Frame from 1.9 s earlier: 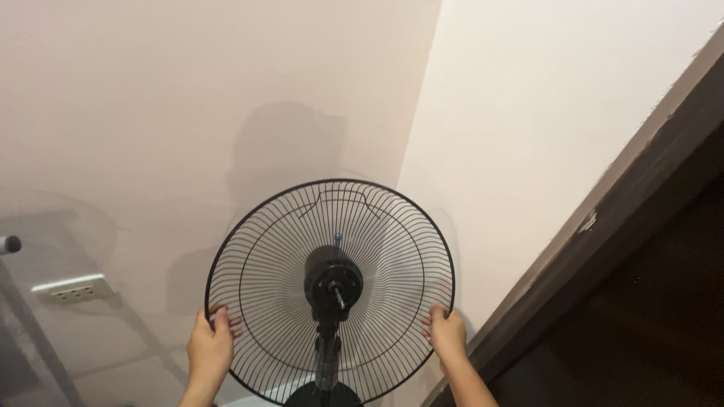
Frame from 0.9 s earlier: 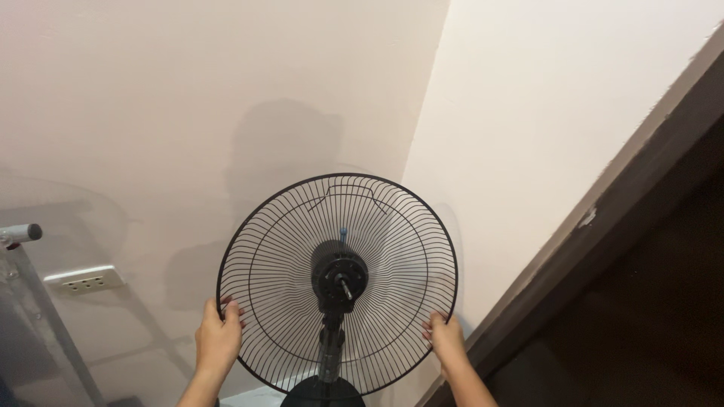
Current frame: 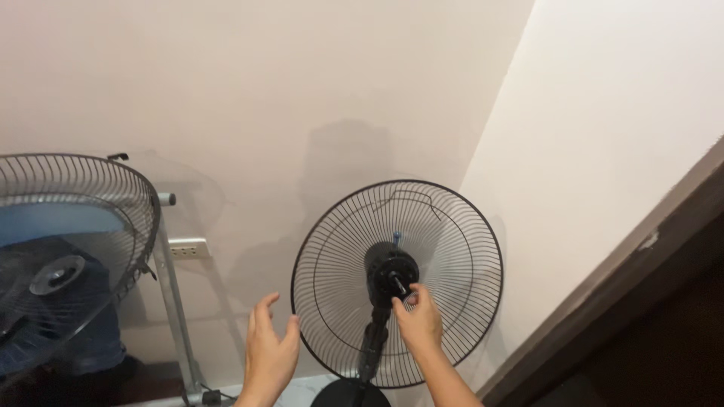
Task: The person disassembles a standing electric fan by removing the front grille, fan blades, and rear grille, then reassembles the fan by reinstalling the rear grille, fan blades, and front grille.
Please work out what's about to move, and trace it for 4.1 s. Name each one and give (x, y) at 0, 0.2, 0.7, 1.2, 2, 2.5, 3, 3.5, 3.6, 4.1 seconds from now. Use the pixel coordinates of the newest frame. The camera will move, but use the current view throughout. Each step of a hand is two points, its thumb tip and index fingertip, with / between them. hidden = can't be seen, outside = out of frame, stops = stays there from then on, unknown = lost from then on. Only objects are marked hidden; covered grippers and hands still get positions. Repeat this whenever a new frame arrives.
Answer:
black wire rear fan grille: (397, 283) (393, 293) (394, 292) (397, 291) (392, 284) (388, 286) (382, 281) (385, 286) (383, 286) (382, 277)
black plastic grille lock nut: hidden hidden hidden hidden outside outside outside (441, 272) (442, 288) (441, 301)
left hand: (294, 318)/(272, 295) (299, 321)/(275, 303) (294, 313)/(296, 304) (354, 334)/(353, 309) (384, 279)/(378, 259) (314, 220)/(318, 208) (304, 231)/(312, 219) (377, 291)/(371, 248) (379, 294)/(374, 252) (387, 299)/(383, 266)
right hand: (395, 301)/(413, 288) (380, 296)/(401, 279) (386, 294)/(399, 283) (390, 294)/(404, 282) (123, 256)/(112, 242) (23, 344)/outside outside (441, 273)/(458, 261) (440, 287)/(456, 277) (446, 277)/(451, 282)

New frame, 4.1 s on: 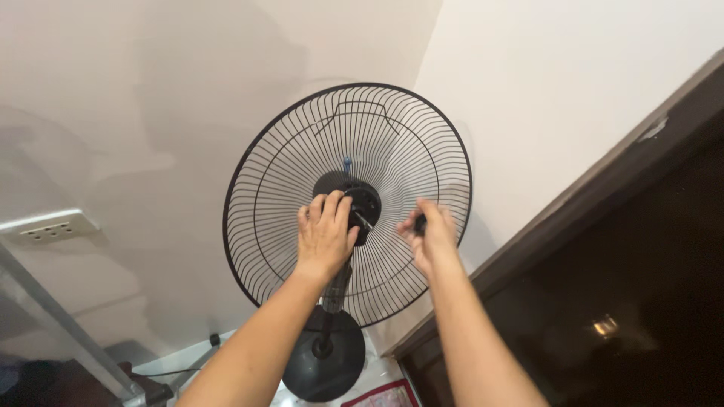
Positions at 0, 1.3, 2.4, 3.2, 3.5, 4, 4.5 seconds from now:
black plastic grille lock nut: (420, 224) (407, 226) (370, 227) (363, 217) stops
right hand: (420, 197)/(424, 202) (412, 206)/(408, 209) (361, 241)/(383, 214) (351, 228)/(362, 202) (352, 230)/(356, 201) (349, 226)/(373, 213) (351, 229)/(365, 202)

